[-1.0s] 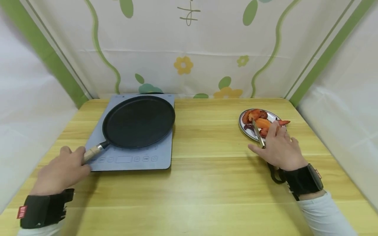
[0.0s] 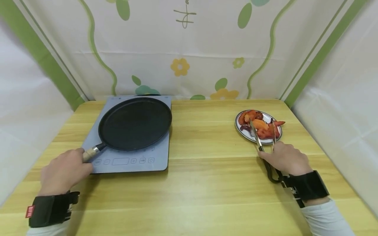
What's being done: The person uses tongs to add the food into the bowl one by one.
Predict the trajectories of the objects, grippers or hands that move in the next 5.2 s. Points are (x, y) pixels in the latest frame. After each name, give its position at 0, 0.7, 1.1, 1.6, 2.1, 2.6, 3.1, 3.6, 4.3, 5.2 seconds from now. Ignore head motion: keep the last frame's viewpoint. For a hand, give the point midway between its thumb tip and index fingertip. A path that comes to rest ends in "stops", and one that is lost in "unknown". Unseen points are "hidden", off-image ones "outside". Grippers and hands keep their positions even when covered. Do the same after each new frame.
metal tongs with black handles: (268, 148) (276, 132) (273, 127) (271, 125) (266, 130) (266, 130) (264, 129) (265, 129) (262, 124) (243, 117)
small orange-red chicken wingette: (250, 116) (250, 116) (250, 116) (250, 116) (250, 116) (251, 116) (250, 117) (250, 115) (245, 107) (224, 97)
right hand: (268, 157) (276, 137) (277, 137) (276, 134) (269, 136) (269, 136) (266, 132) (267, 134) (262, 127) (242, 122)

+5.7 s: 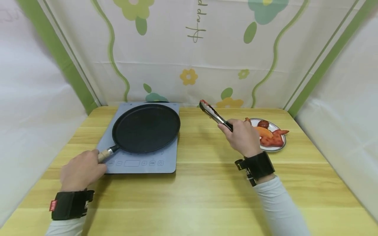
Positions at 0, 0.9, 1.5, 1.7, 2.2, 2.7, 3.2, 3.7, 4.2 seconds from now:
metal tongs with black handles: (224, 123) (191, 127) (188, 130) (187, 131) (186, 132) (188, 132) (196, 133) (210, 133) (224, 130)
small orange-red chicken wingette: (205, 105) (172, 113) (172, 118) (170, 118) (171, 121) (167, 125) stops
right hand: (223, 128) (191, 133) (189, 135) (188, 136) (187, 138) (189, 139) (198, 139) (213, 139) (226, 136)

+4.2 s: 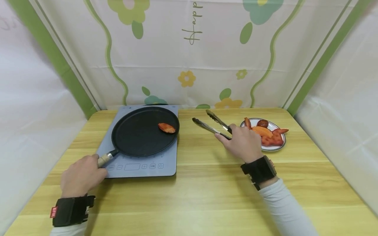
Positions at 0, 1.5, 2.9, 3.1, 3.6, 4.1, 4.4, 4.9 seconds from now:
metal tongs with black handles: (223, 131) (254, 123) (261, 131) (261, 131) (263, 131) (261, 129) stops
right hand: (225, 137) (258, 130) (263, 135) stops

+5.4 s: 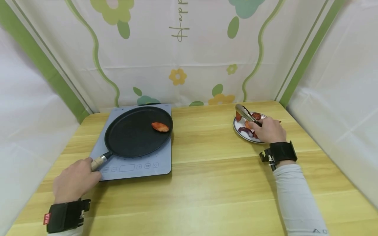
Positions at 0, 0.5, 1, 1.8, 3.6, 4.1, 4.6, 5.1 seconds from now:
metal tongs with black handles: (255, 121) (255, 121) (255, 120) (255, 120) (250, 116) (243, 116) (238, 119) (234, 120)
small reddish-brown chicken wingette: (239, 115) (239, 115) (239, 114) (237, 112) (230, 106) (223, 107) (218, 109) (213, 110)
right hand: (255, 128) (256, 128) (255, 127) (255, 127) (249, 121) (242, 120) (238, 124) (235, 127)

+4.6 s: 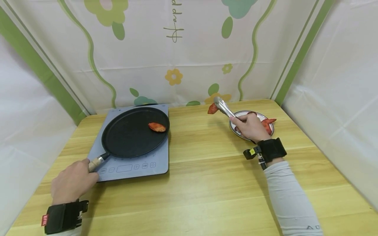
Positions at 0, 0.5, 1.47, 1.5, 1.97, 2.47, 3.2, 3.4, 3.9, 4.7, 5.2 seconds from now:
metal tongs with black handles: (234, 118) (229, 118) (215, 120) (214, 120) (205, 123) (193, 129) (178, 141) (177, 142) (177, 142) (179, 145) (177, 150)
small reddish-brown chicken wingette: (213, 108) (208, 110) (192, 113) (192, 113) (181, 116) (169, 122) (153, 135) (152, 138) (152, 142) stops
right hand: (233, 122) (231, 125) (215, 128) (215, 128) (205, 131) (194, 137) (178, 150) (175, 152) (176, 153) (183, 154) (180, 158)

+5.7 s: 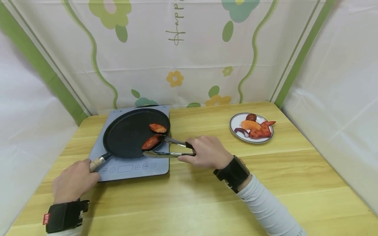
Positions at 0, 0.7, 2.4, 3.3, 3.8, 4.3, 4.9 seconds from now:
metal tongs with black handles: (181, 149) (218, 140) (295, 138) (285, 133) (282, 134) (286, 136) (293, 137)
large red chicken wing with pointed tip: (261, 132) (261, 132) (261, 132) (258, 126) (256, 124) (258, 124) (261, 125)
right hand: (185, 156) (219, 145) (302, 142) (295, 131) (291, 135) (296, 138) (298, 141)

